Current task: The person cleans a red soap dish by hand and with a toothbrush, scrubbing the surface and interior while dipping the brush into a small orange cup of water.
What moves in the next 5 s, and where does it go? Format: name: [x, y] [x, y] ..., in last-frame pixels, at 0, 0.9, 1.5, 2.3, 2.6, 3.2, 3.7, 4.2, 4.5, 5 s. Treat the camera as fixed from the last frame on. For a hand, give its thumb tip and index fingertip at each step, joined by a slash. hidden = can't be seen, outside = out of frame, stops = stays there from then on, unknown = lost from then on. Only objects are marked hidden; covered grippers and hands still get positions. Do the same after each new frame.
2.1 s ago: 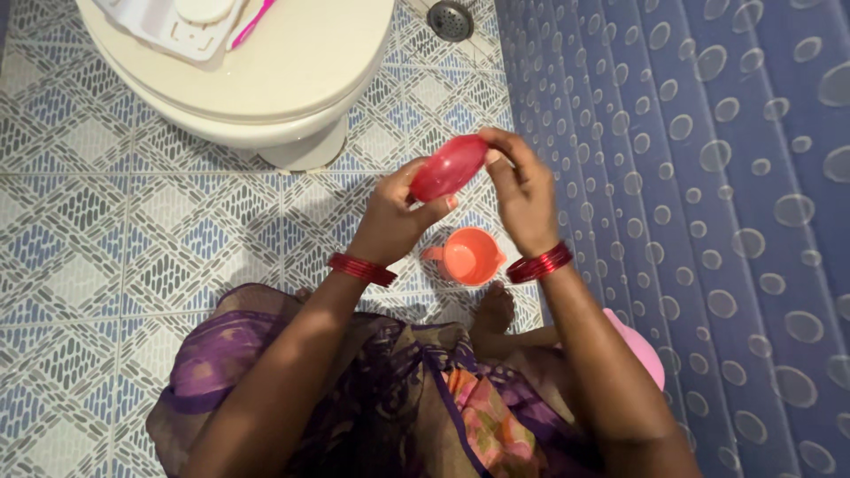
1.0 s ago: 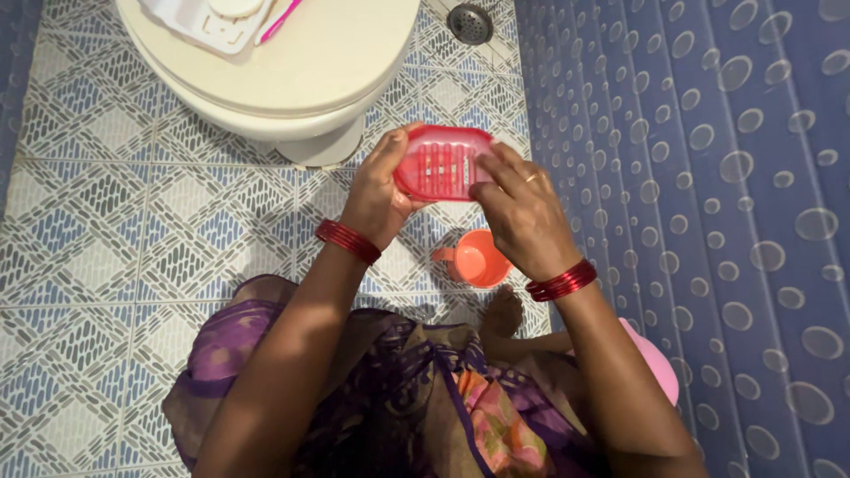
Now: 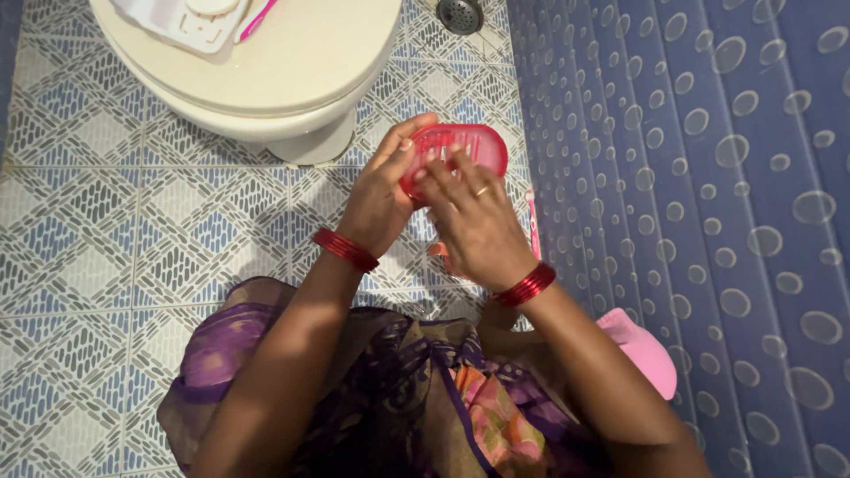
red soap dish: [457, 157] [458, 153] [442, 143] [449, 145] [451, 145] [457, 152] [397, 142] [341, 218] [356, 180] [401, 110]
pink and white toothbrush: [534, 226] [534, 226] [534, 226] [534, 226] [534, 226] [534, 226] [534, 226] [485, 190] [490, 185] [498, 89]
left hand: [402, 137]/[429, 114] [400, 131]/[443, 118] [407, 157]/[440, 113] [438, 160]/[448, 106] [442, 157]/[452, 105] [446, 161]/[455, 112] [350, 122]/[397, 116] [294, 183]/[346, 177] [312, 159]/[359, 146] [371, 98]/[393, 78]
right hand: [436, 215]/[427, 172] [439, 224]/[422, 191] [446, 205]/[425, 179] [434, 195]/[433, 170] [435, 194]/[436, 171] [432, 205]/[429, 194] [518, 167]/[525, 176] [484, 220]/[494, 212] [500, 201]/[507, 203] [547, 130]/[547, 109]

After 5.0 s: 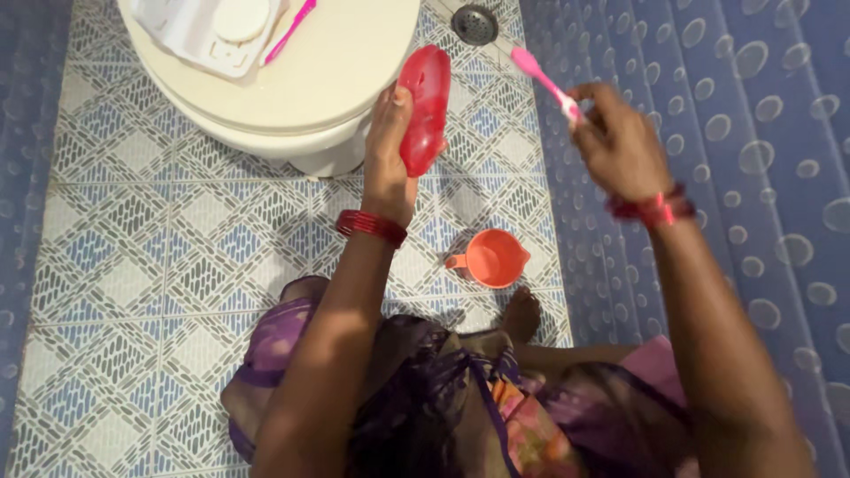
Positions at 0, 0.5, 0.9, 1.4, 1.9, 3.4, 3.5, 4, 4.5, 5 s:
red soap dish: [424, 110] [433, 93] [421, 94] [412, 89] [456, 99] [432, 100] [444, 95] [440, 105] [443, 102] [435, 97]
pink and white toothbrush: [566, 104] [465, 171] [468, 149] [469, 166] [504, 112] [462, 181] [490, 129] [477, 170] [474, 141] [448, 191]
left hand: [394, 99]/[413, 76] [407, 94]/[418, 62] [391, 87]/[398, 58] [370, 85]/[403, 64] [429, 88]/[439, 58] [407, 88]/[421, 59] [415, 92]/[428, 63] [411, 93]/[420, 69] [418, 98]/[431, 65] [410, 98]/[422, 56]
right hand: [573, 128]/[572, 106] [477, 193]/[468, 171] [486, 178]/[479, 158] [493, 182]/[473, 156] [521, 148]/[515, 132] [491, 184]/[484, 160] [510, 163]/[501, 141] [489, 188]/[483, 169] [492, 175]/[490, 150] [479, 204]/[471, 180]

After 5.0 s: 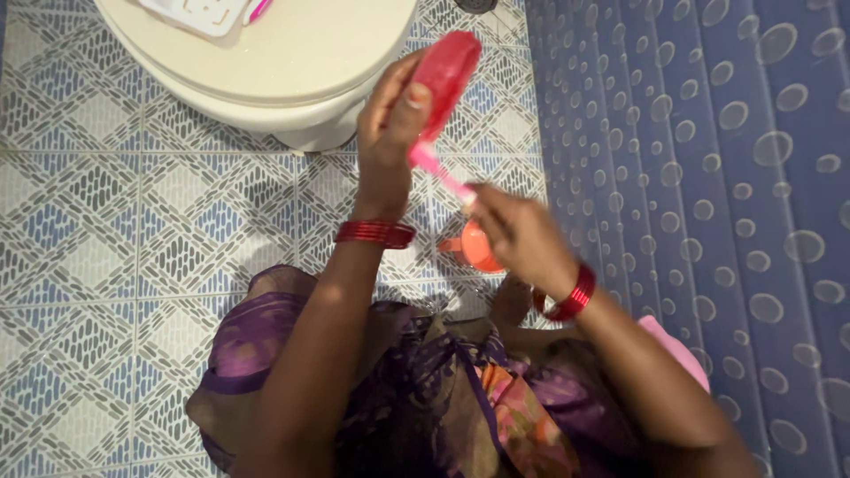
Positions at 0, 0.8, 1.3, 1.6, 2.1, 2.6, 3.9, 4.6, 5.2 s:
red soap dish: [442, 93] [449, 130] [533, 118] [461, 117] [432, 100] [433, 97] [460, 119] [461, 113] [445, 100]
pink and white toothbrush: [465, 194] [596, 94] [559, 120] [495, 139] [489, 175] [476, 192] [516, 160] [510, 161] [502, 159]
left hand: [417, 93]/[430, 50] [420, 99]/[445, 82] [489, 174]/[486, 97] [480, 177]/[457, 57] [407, 154]/[433, 41] [403, 160]/[439, 37] [424, 102]/[458, 100] [427, 110]/[460, 83] [401, 115]/[436, 68]
right hand: [483, 203]/[476, 178] [576, 112]/[579, 95] [539, 128]/[540, 128] [503, 146]/[495, 150] [498, 181]/[493, 174] [498, 192]/[490, 179] [519, 171]/[523, 160] [513, 175]/[518, 171] [504, 172]/[505, 177]

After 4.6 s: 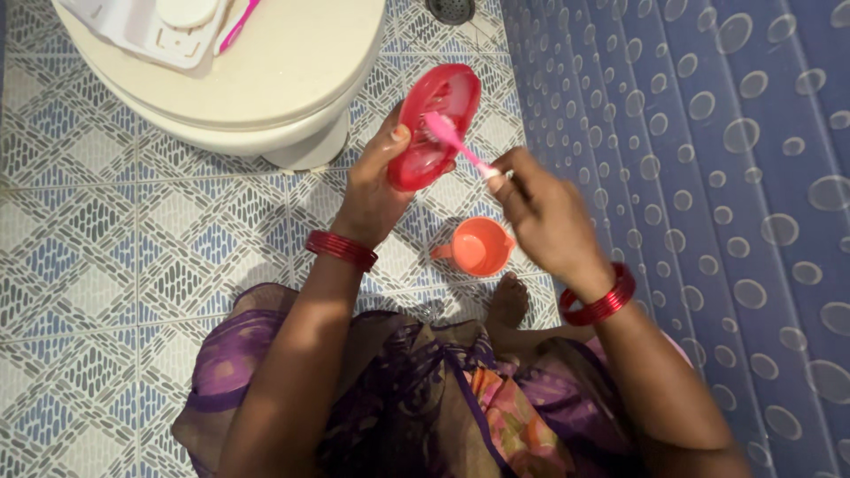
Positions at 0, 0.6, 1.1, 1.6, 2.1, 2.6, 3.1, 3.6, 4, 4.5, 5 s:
red soap dish: [433, 127] [416, 116] [419, 113] [418, 119] [430, 128] [421, 124] [411, 114] [401, 110] [416, 112] [421, 121] [418, 119]
pink and white toothbrush: [485, 170] [478, 169] [445, 195] [465, 170] [453, 180] [478, 151] [438, 204] [487, 162] [495, 155] [498, 150] [512, 132]
left hand: [399, 128]/[431, 98] [374, 134]/[405, 86] [374, 124]/[399, 102] [397, 143]/[403, 123] [397, 141]/[417, 115] [378, 134]/[409, 94] [366, 126]/[400, 98] [362, 123]/[387, 90] [382, 110]/[403, 75] [385, 117]/[398, 86] [381, 114]/[406, 84]
right hand: [488, 183]/[494, 179] [479, 181]/[482, 186] [460, 192]/[466, 193] [466, 181]/[473, 186] [464, 180]/[471, 184] [474, 168]/[479, 178] [452, 203]/[461, 205] [491, 175]/[501, 167] [512, 170]/[507, 143] [513, 175]/[507, 158] [521, 167]/[517, 148]

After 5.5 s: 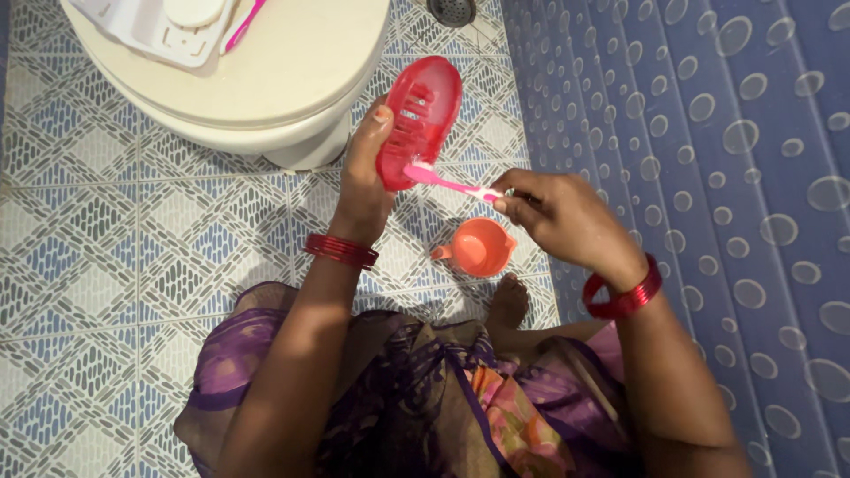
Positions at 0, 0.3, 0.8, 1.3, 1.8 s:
red soap dish: [418, 123] [420, 125] [433, 134] [426, 131] [425, 119]
pink and white toothbrush: [483, 194] [482, 202] [500, 136] [474, 199] [495, 165]
left hand: [382, 111]/[410, 91] [379, 111]/[409, 94] [381, 114]/[416, 109] [381, 115]/[412, 111] [381, 108]/[409, 99]
right hand: [514, 183]/[510, 165] [508, 192]/[505, 178] [500, 161]/[508, 145] [495, 191]/[498, 177] [511, 176]/[519, 166]

